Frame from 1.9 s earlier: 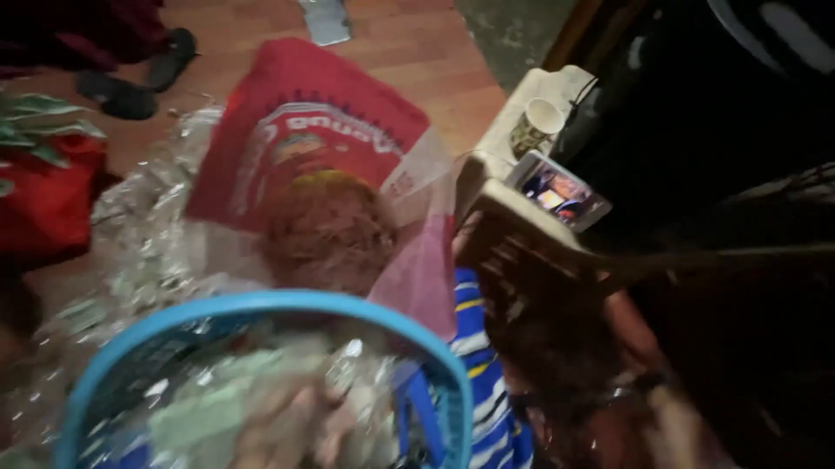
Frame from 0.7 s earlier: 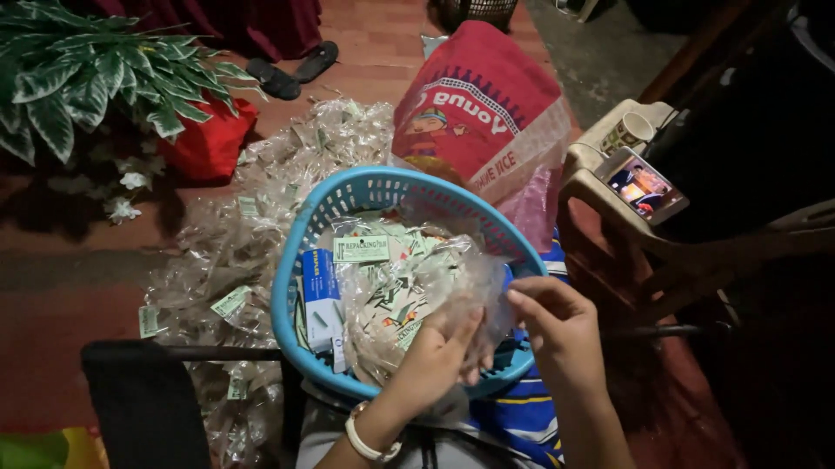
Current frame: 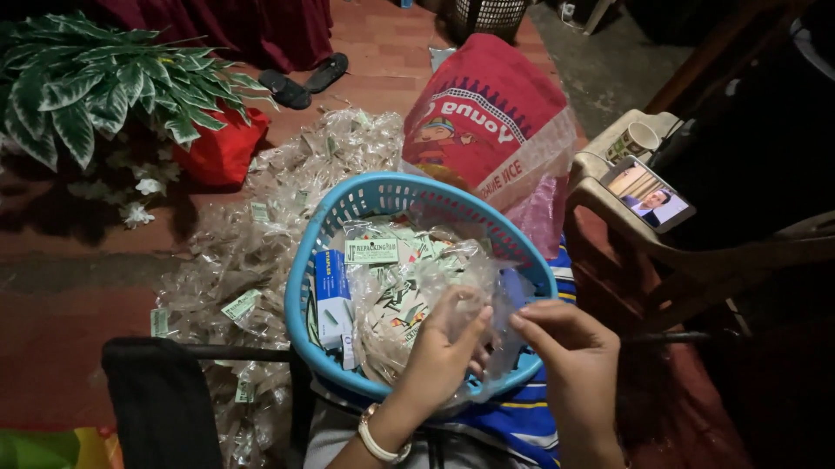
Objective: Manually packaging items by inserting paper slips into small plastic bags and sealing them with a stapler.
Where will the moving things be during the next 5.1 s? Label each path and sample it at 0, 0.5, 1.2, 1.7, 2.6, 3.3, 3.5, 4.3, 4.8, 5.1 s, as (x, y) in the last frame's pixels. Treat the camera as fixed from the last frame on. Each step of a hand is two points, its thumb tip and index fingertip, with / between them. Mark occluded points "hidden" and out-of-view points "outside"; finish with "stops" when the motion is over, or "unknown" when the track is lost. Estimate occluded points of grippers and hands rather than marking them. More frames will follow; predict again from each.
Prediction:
small bunch of clear plastic packets: (480, 326) (481, 331) (482, 342) (481, 353) (401, 333) (374, 322) (383, 316) (445, 359) stops
green printed paper label: (372, 250) (372, 250) (372, 250) (372, 250) (372, 250) (407, 242) (458, 267) (479, 291) (483, 282) (473, 286)
left hand: (489, 313)/(485, 302) (479, 314)/(488, 302) (487, 312)/(487, 329) (490, 328)/(482, 367) (386, 285)/(388, 267) (350, 277)/(361, 270) (371, 275)/(380, 267) (477, 322)/(481, 304) (448, 314)/(455, 329) (466, 303)/(468, 320)
right hand: (512, 320)/(522, 317) (522, 299)/(535, 278) (496, 313)/(503, 310) (492, 326)/(504, 322) (385, 252)/(387, 247) (414, 258)/(421, 238) (461, 282)/(469, 265) (479, 298)/(506, 299) (480, 288)/(504, 247) (492, 281)/(500, 255)

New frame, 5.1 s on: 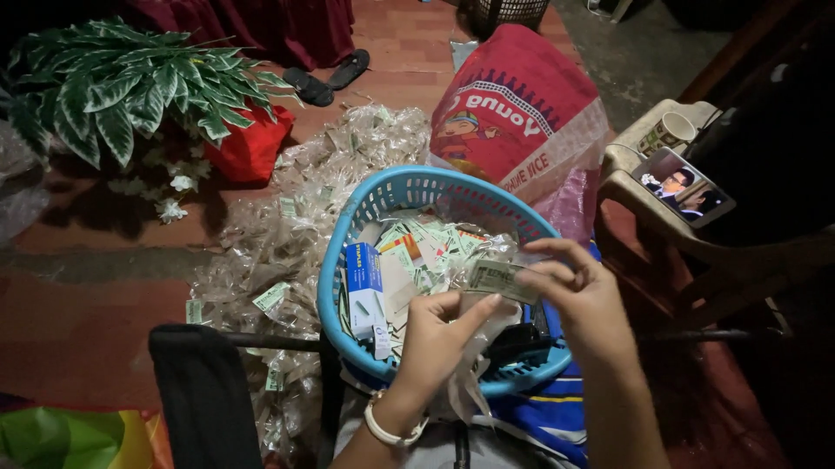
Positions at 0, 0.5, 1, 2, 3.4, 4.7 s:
blue stapler: hidden (532, 286) (613, 256) (562, 299) (468, 357) (468, 357)
small bunch of clear plastic packets: (475, 349) (453, 344) (458, 345) (487, 378) hidden hidden
green printed paper label: (504, 280) (471, 269) (483, 275) (498, 329) hidden hidden
left hand: (496, 297)/(498, 314) (465, 287)/(441, 329) (474, 294)/(460, 322) (507, 344)/(505, 323) (432, 305)/(430, 261) (465, 238)/(492, 234)
right hand: (522, 276)/(530, 249) (528, 289)/(551, 291) (596, 251)/(625, 252) (608, 256)/(556, 287) (498, 266)/(527, 291) (502, 270)/(504, 270)

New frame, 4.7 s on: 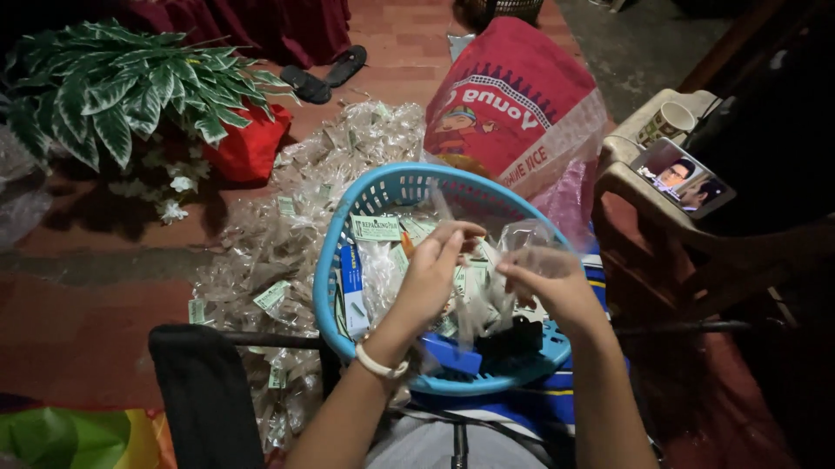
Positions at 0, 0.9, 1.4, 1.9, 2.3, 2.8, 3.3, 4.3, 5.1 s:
small bunch of clear plastic packets: (502, 274) (520, 239) (509, 267) (505, 261) (512, 274) (528, 276) (520, 294) (523, 299) (502, 278)
left hand: (460, 237)/(488, 233) (530, 253)/(538, 268) (528, 258)/(534, 254) (530, 257)/(535, 258) (529, 275)/(532, 261) (528, 270)/(527, 263) (526, 284)/(512, 297) (532, 270)/(537, 269) (508, 248)/(522, 252)
right hand: (499, 268)/(501, 268) (574, 232)/(571, 215) (559, 235)/(558, 225) (568, 293)/(584, 283) (532, 239)/(556, 213) (542, 265)/(554, 257) (525, 260)/(535, 251) (533, 248)/(546, 243) (593, 338)/(600, 337)

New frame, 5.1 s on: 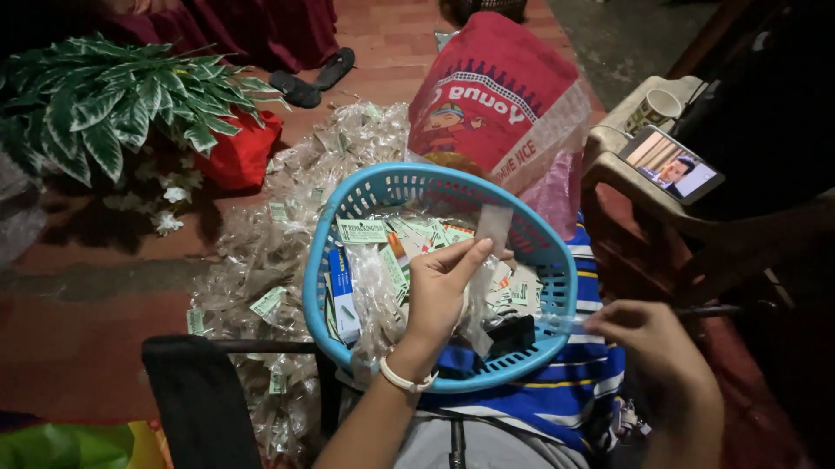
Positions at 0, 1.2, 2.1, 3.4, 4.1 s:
small bunch of clear plastic packets: (485, 274) (511, 302) (394, 288) (436, 326) (436, 332)
green printed paper label: (361, 231) (361, 231) (361, 231) (442, 304) (446, 250)
left hand: (490, 243)/(505, 246) (519, 279)/(528, 267) (399, 258)/(407, 253) (476, 289)/(460, 262) (452, 291)/(433, 310)
right hand: (584, 328)/(591, 327) (519, 264)/(529, 245) (386, 227)/(375, 206) (491, 308)/(514, 303) (475, 247)/(500, 223)

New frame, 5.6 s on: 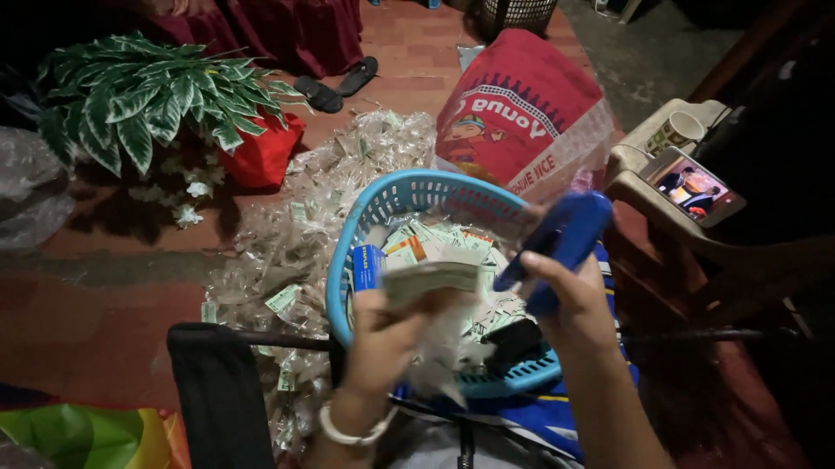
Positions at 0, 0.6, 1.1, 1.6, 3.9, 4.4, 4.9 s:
blue stapler: (561, 248) (568, 265) (567, 277) (467, 290) hidden hidden (377, 255)
small bunch of clear plastic packets: (441, 336) (495, 345) (499, 346) (317, 364) hidden hidden hidden
green printed paper label: (431, 280) (500, 295) (489, 310) (248, 258) hidden hidden hidden
large handful of clear plastic packets: hidden hidden hidden hidden hidden (479, 183) (554, 96)
left hand: (434, 309)/(436, 284) (509, 300)/(502, 317) (507, 323)/(506, 297) (281, 274)/(252, 264) unknown
right hand: (527, 257)/(530, 218) (606, 227)/(544, 254) (601, 243)/(539, 273) (446, 305)/(454, 287) (470, 215)/(473, 205) (485, 164)/(503, 163) (549, 91)/(579, 96)

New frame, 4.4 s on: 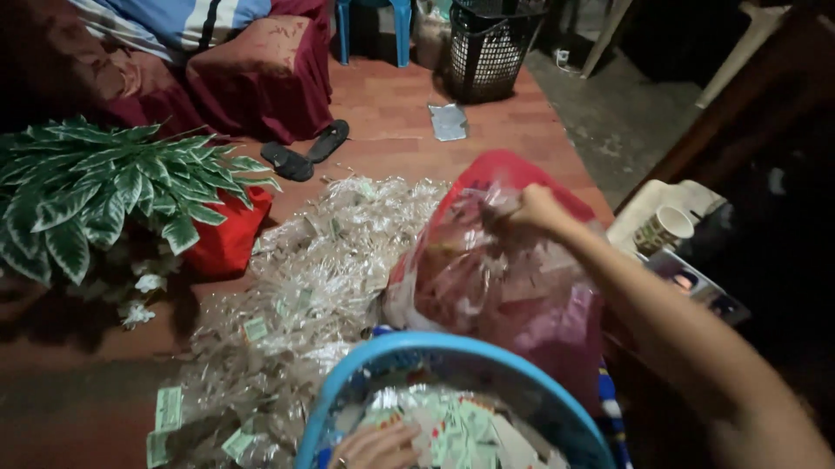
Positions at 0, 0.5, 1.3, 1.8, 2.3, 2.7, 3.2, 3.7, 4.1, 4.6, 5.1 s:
large handful of clear plastic packets: (493, 241) (594, 191) (435, 327) (458, 332) (466, 323) (478, 325) (465, 327) (475, 344) (476, 339) (467, 334) (466, 335)
left hand: outside/(426, 452) (358, 385)/(377, 369) (355, 352)/(359, 322) (374, 392)/(394, 340) (433, 398)/(448, 349) (445, 358)/(450, 304) (428, 299)/(442, 306) (426, 314)/(457, 318) (455, 321)/(492, 326) (456, 339)/(485, 357) (428, 329)/(448, 312)
right hand: (498, 221)/(516, 219) (589, 188)/(623, 191) (404, 294)/(435, 280) (454, 292)/(454, 239) (538, 347)/(535, 323) (542, 320)/(543, 306) (471, 359)/(479, 343) (530, 324)/(532, 316) (521, 376)/(521, 395) (532, 330)/(521, 344) (509, 402)/(486, 365)

